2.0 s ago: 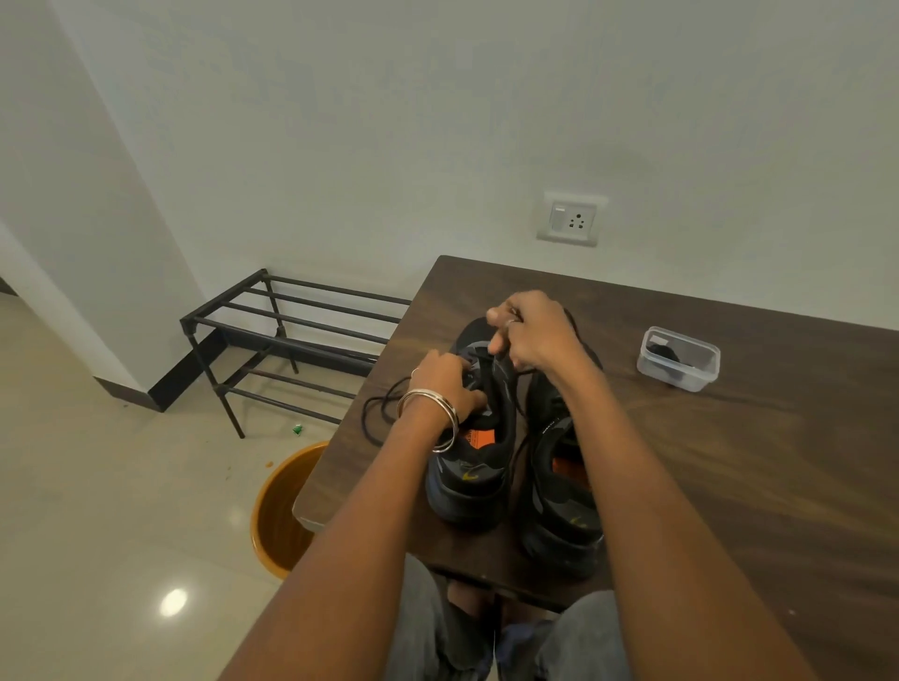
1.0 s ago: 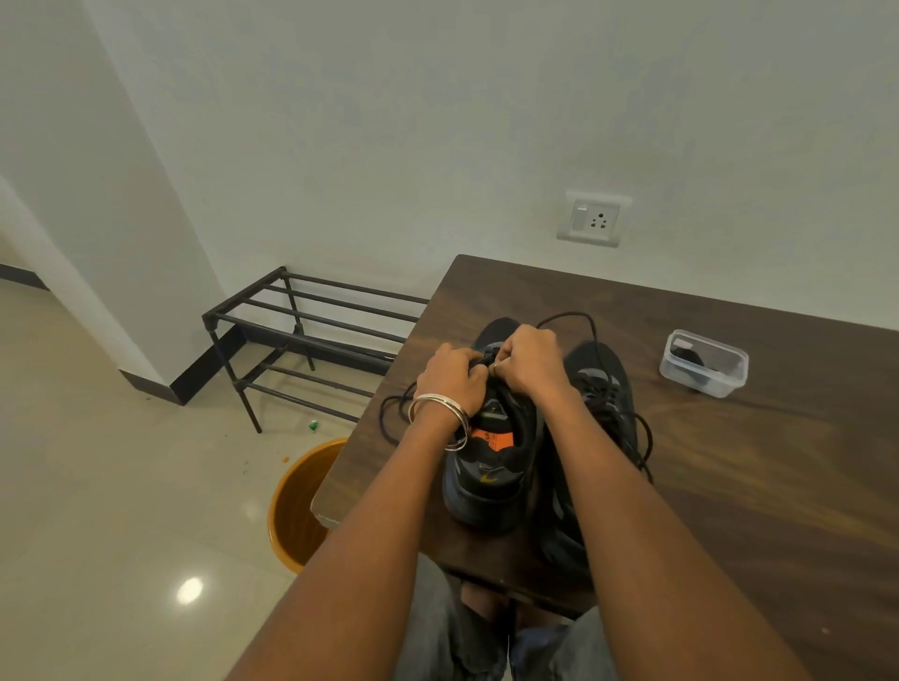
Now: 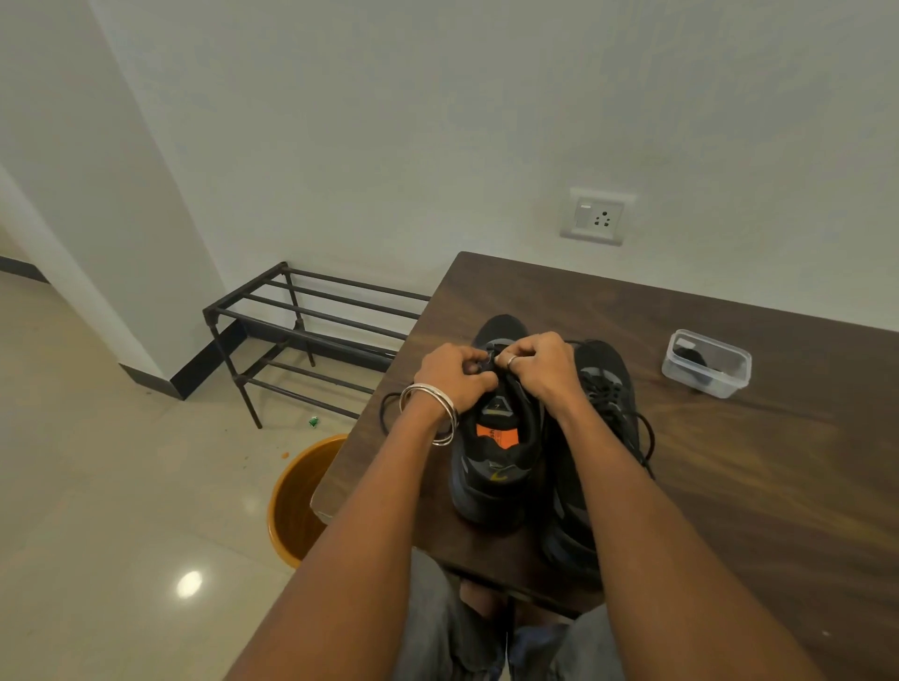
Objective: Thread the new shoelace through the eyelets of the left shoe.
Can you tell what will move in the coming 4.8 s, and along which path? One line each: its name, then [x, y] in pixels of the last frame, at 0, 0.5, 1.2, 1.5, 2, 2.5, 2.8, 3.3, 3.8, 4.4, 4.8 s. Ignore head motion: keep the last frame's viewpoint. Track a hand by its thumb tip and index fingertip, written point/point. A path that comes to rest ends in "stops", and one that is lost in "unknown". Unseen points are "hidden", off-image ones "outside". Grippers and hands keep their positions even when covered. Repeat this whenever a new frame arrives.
black shoelace: [493, 358] [490, 361] [490, 354] [491, 355] [491, 355] [488, 353] [484, 332] [483, 362] [473, 340] [477, 334] [492, 358]
left hand: [493, 375]/[487, 353] [494, 374]/[488, 350] [479, 354]/[483, 354] [481, 355]/[480, 352] [482, 358]/[483, 354] [472, 339]/[476, 346] [456, 295]/[461, 295] [467, 364]/[458, 372] [444, 293]/[454, 292] [449, 305]/[458, 301] [485, 355]/[485, 352]
right hand: [502, 359]/[500, 364] [502, 363]/[497, 364] [489, 354]/[495, 362] [491, 367]/[499, 369] [498, 363]/[504, 365] [490, 369]/[502, 364] [496, 412]/[527, 400] [507, 402]/[531, 390] [510, 401]/[545, 385] [503, 402]/[535, 391] [505, 402]/[535, 389]

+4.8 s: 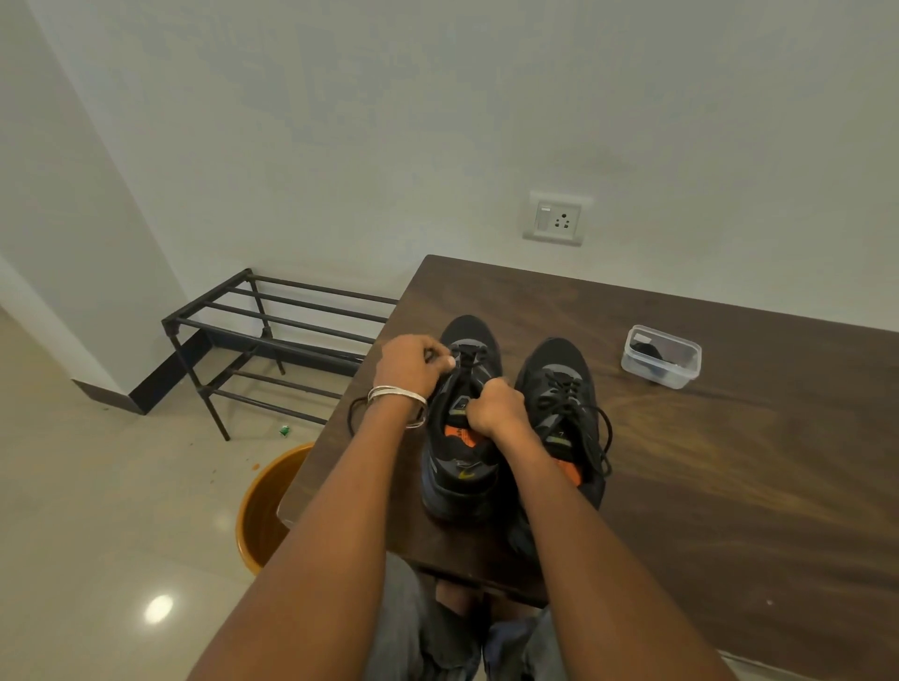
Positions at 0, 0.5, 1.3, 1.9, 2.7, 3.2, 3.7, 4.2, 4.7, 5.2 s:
black shoelace: [457, 358] [438, 353] [447, 361] [446, 347] [446, 312] [478, 330] [472, 311] [447, 333] [484, 341] [475, 365]
left hand: [450, 355]/[450, 352] [412, 338]/[416, 361] [431, 350]/[431, 367] [438, 354]/[442, 318] [424, 262]/[439, 268] [410, 334]/[416, 339] [469, 302]/[475, 308] [388, 315]/[370, 310] [480, 339]/[484, 329] [462, 362]/[465, 372]
right hand: [472, 401]/[501, 388] [470, 404]/[498, 391] [475, 403]/[486, 399] [465, 358]/[474, 353] [450, 302]/[433, 329] [553, 293]/[539, 293] [482, 306]/[488, 311] [522, 333]/[509, 337] [486, 324]/[492, 336] [480, 389]/[488, 375]

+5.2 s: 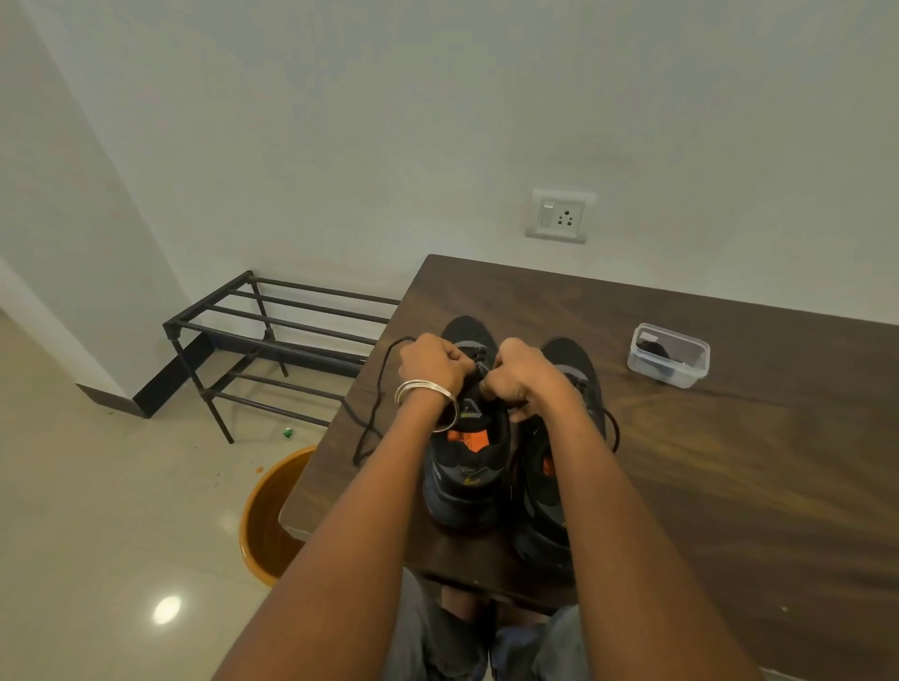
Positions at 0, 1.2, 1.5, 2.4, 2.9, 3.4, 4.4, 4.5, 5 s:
black shoelace: [478, 366] [475, 362] [483, 357] [484, 361] [505, 356] [499, 335] [473, 350] [471, 353] [457, 361]
left hand: [464, 363]/[467, 374] [469, 359]/[466, 364] [479, 377]/[466, 360] [478, 396]/[438, 388] [476, 396]/[418, 374] [475, 399]/[440, 371] [479, 391]/[453, 369] [478, 390]/[456, 365] [449, 368]/[450, 366]
right hand: [482, 391]/[491, 377] [484, 354]/[486, 361] [496, 341]/[500, 355] [500, 363]/[507, 370] [525, 286]/[534, 281] [522, 300]/[527, 315] [490, 350]/[486, 351] [479, 353]/[479, 356] [466, 364]/[468, 371]

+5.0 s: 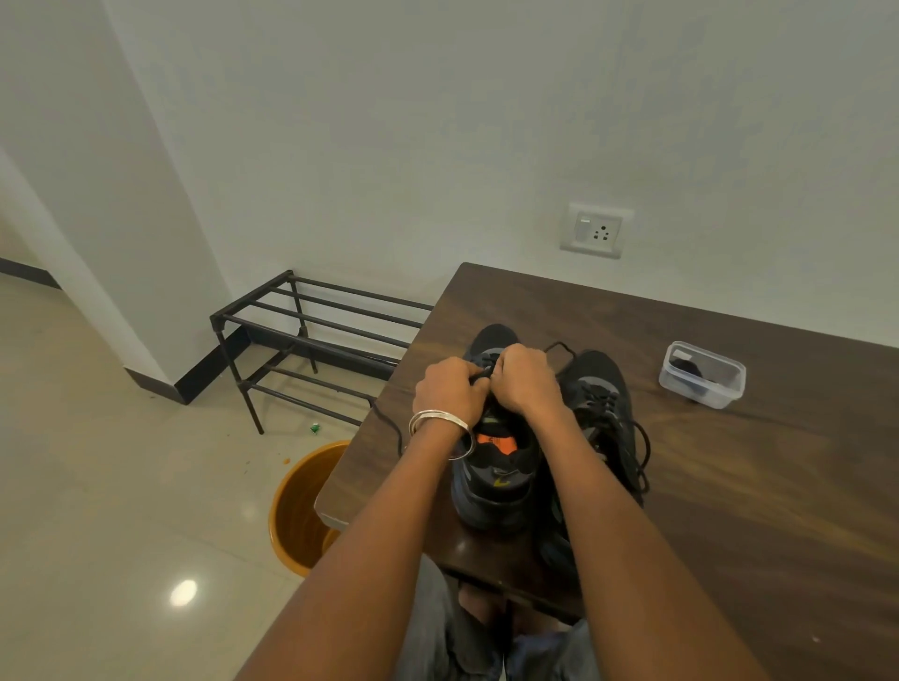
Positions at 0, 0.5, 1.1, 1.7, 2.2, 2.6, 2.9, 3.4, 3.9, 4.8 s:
left hand: [484, 373]/[485, 372] [493, 385]/[488, 371] [500, 390]/[493, 376] [468, 352]/[465, 367] [449, 328]/[450, 323] [476, 380]/[475, 386] [464, 355]/[473, 367] [469, 355]/[470, 353] [465, 342]/[466, 358] [457, 379]/[429, 375]
right hand: [500, 371]/[501, 378] [503, 374]/[498, 380] [500, 375]/[495, 383] [489, 389]/[501, 376] [491, 394]/[522, 409] [509, 413]/[513, 414] stops

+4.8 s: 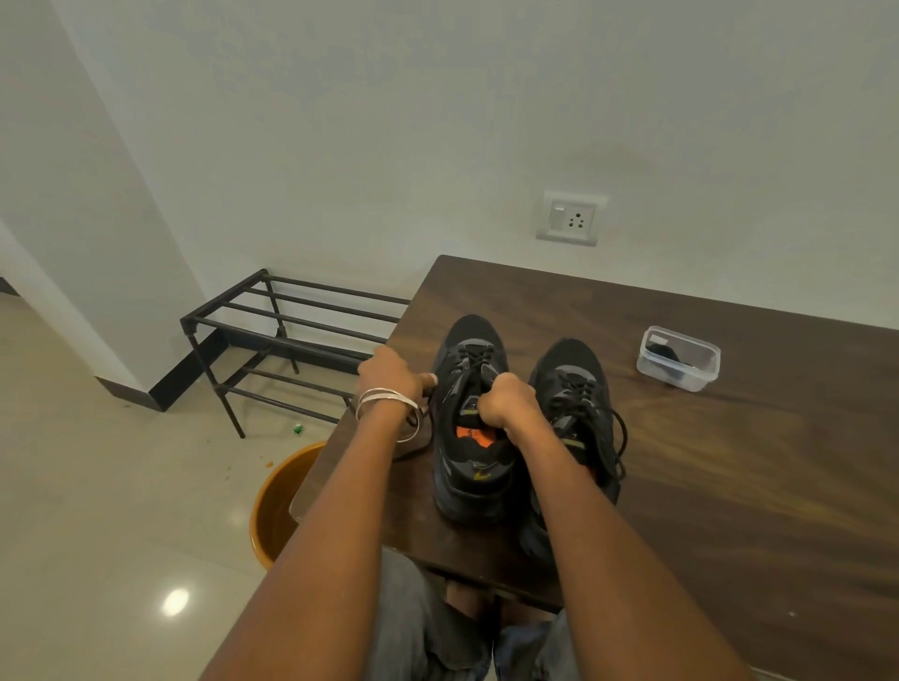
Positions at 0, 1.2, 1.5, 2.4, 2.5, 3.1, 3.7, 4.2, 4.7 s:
black shoelace: [452, 369] [478, 348] [453, 356] [451, 334] [447, 334] [487, 317] [473, 339] [468, 319] [481, 328]
left hand: [432, 374]/[404, 371] [462, 333]/[468, 327] [444, 350]/[461, 333] [421, 303]/[444, 300] [411, 303]/[437, 304] [419, 361]/[421, 364] [472, 326]/[474, 309] [420, 314]/[409, 294] [465, 328]/[466, 325]
right hand: [487, 401]/[487, 404] [501, 334]/[491, 339] [448, 349]/[455, 349] [439, 360]/[441, 371] [441, 360]/[452, 377] [559, 262]/[535, 291] [467, 309]/[476, 347] [526, 326]/[518, 328] [496, 329]/[498, 325]

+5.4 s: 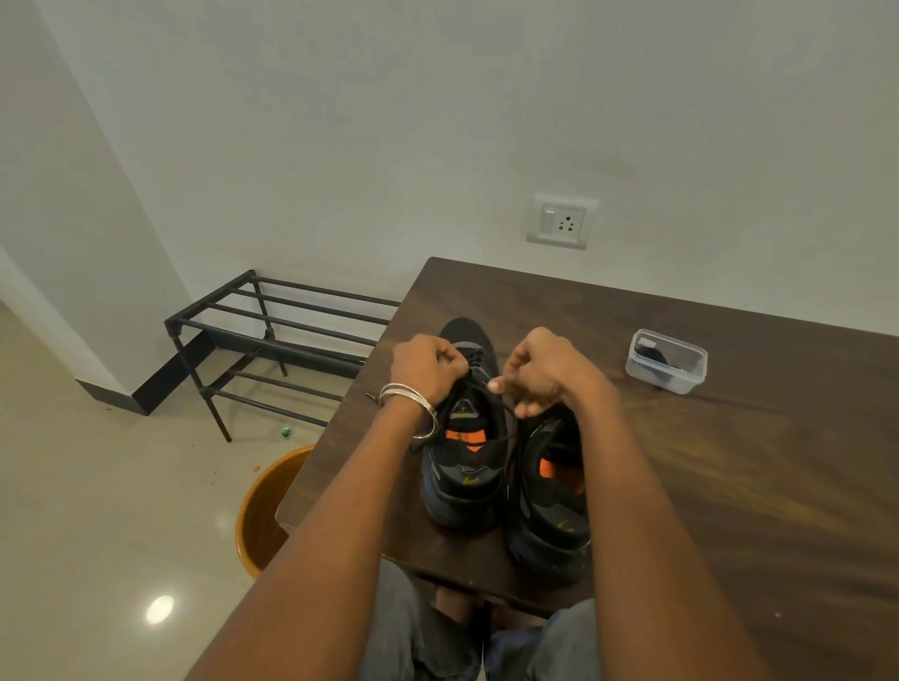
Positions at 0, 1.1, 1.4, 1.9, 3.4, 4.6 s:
black shoelace: [476, 369] [481, 373] [482, 372] [481, 371] [520, 336] [502, 350]
left hand: [460, 360]/[465, 366] [480, 374]/[462, 377] [486, 377]/[474, 377] [475, 373]/[476, 375] [482, 397]/[415, 350] [443, 410]/[437, 398]
right hand: [498, 383]/[505, 383] [483, 396]/[479, 390] [497, 405]/[477, 396] [483, 361]/[487, 370] [574, 272]/[569, 270] [529, 309]/[521, 298]

